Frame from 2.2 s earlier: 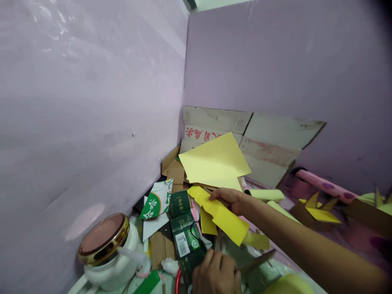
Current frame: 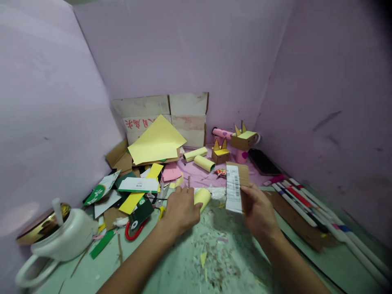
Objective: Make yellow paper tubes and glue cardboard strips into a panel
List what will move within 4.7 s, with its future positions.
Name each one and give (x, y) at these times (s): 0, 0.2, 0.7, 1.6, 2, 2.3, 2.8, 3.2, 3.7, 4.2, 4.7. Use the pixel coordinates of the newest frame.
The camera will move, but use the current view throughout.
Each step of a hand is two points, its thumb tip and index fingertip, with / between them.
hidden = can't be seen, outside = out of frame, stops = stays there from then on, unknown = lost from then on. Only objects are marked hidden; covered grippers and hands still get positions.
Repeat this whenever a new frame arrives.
cardboard strip with white and green back: (138, 185) (138, 185) (141, 187) (226, 230) (224, 234) (224, 238) stops
cardboard strip with barcode label: (237, 188) (237, 201) (230, 215) (256, 238) (254, 243) (249, 238) (246, 237) (244, 237) (244, 237) (243, 237) (243, 232)
yellow paper tube: (202, 198) (201, 198) (190, 205) stops
left hand: (199, 205)/(195, 196) (199, 208)/(196, 199) (141, 182)/(138, 182) (234, 226)/(222, 208) (217, 233)/(212, 211) (214, 238)/(211, 214) (217, 239)/(213, 213) (218, 238)/(214, 214) (218, 240)/(217, 216) (218, 241)/(219, 217) (205, 221)/(204, 208)
right hand: (239, 189)/(240, 185) (238, 199)/(242, 199) (231, 212)/(237, 214) (258, 233)/(256, 218) (262, 232)/(259, 232) (256, 227)/(252, 229) (252, 224)/(249, 225) (250, 223)/(249, 227) (249, 224)/(247, 226) (253, 226)/(246, 226) (241, 268)/(229, 247)

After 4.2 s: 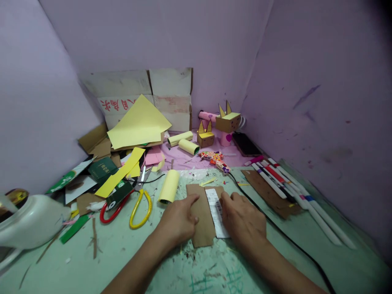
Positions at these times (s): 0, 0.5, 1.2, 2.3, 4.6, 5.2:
yellow paper tube: (170, 186) (170, 186) (210, 207) (210, 216) (169, 174) (168, 173)
left hand: (195, 217)/(198, 196) (182, 199)/(183, 188) (199, 213)/(206, 198) (175, 181)/(185, 182) (169, 183)/(163, 171) (166, 181)/(161, 170)
right hand: (229, 201)/(224, 202) (213, 238)/(204, 221) (210, 243)/(207, 225) (228, 221)/(215, 211) unknown

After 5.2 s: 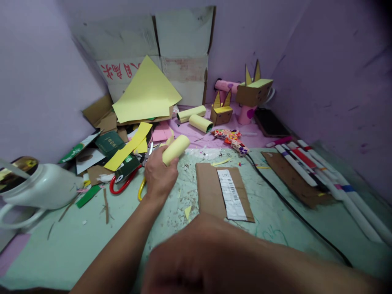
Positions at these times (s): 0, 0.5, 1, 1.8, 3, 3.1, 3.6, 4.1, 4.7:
cardboard strip with white and green back: (209, 190) (209, 190) (210, 192) (211, 195) (208, 197) (208, 193) (198, 208) (202, 210) (196, 179)
cardboard strip with barcode label: (235, 194) (233, 193) (232, 192) (233, 192) (232, 196) (233, 192) (231, 212) (227, 213) (215, 179)
yellow paper tube: (175, 150) (163, 150) stops
left hand: (173, 158)/(168, 146) (183, 170)/(186, 163) unknown

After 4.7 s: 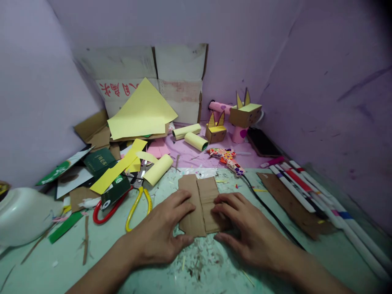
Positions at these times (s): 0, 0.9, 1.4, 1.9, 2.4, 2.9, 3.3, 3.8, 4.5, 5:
cardboard strip with white and green back: (192, 206) (193, 205) (192, 204) (192, 206) (193, 206) (193, 206) (192, 204) (179, 196) (183, 197) (184, 199)
floral hot glue gun: (225, 157) (225, 157) (225, 157) (225, 157) (225, 157) (227, 152) (222, 174) (230, 170) (235, 179) (231, 182)
left hand: (189, 236)/(196, 208) (194, 234)/(198, 199) (195, 236)/(202, 209) (193, 236)/(194, 203) (194, 233)/(192, 205) (190, 223)/(190, 203) (192, 215)/(189, 194) (183, 195)/(181, 189) (189, 197)/(184, 187) (190, 199)/(187, 188)
right hand: (220, 232)/(212, 214) (218, 230)/(214, 216) (219, 220)/(208, 207) (216, 219)/(209, 198) (231, 184)/(230, 179) (226, 160)/(233, 165) (219, 193)/(219, 189) (233, 184)/(222, 189) (237, 198)/(225, 197) (228, 200)/(217, 189)

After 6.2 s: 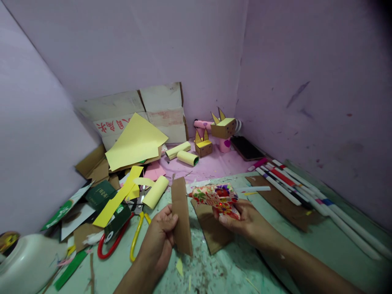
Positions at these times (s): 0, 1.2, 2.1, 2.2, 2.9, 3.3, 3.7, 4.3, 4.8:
cardboard strip with white and green back: (181, 216) (179, 213) (176, 212) (176, 212) (174, 211) stops
floral hot glue gun: (218, 198) (214, 208) (213, 213) (212, 214) (213, 219) (216, 206) (213, 213) (211, 218) (212, 222)
left hand: (185, 216)/(182, 205) (180, 213)/(179, 202) (176, 213)/(177, 202) (175, 213)/(176, 203) (174, 211)/(175, 200) (175, 212)/(176, 201) (175, 211)/(175, 202) (174, 211)/(175, 195) (173, 210)/(174, 196)
right hand: (218, 219)/(218, 217) (215, 229)/(214, 225) (215, 234)/(213, 229) (216, 238)/(218, 234) (215, 243)/(217, 244) (214, 234)/(220, 239) (214, 235)/(211, 235) (213, 240)/(214, 241) (214, 245)/(216, 243)

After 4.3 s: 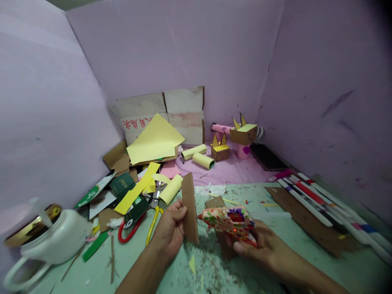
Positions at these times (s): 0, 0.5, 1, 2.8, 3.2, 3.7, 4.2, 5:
cardboard strip with barcode label: (224, 235) (224, 235) (224, 235) (224, 235) (223, 227) (223, 227) (219, 217) (221, 218)
floral hot glue gun: (230, 221) (230, 226) (231, 230) (228, 182) stops
left hand: (190, 209)/(191, 195) (189, 208)/(189, 194) (187, 208)/(188, 198) (186, 208)/(184, 202) (188, 208)/(186, 203) (192, 209)/(190, 204) stops
right hand: (231, 243)/(231, 245) (232, 249)/(232, 247) (231, 253)/(228, 249) (230, 189)/(236, 192) (223, 225)/(230, 219) (226, 223)/(229, 215) (217, 207)/(217, 210) (219, 206)/(218, 208)

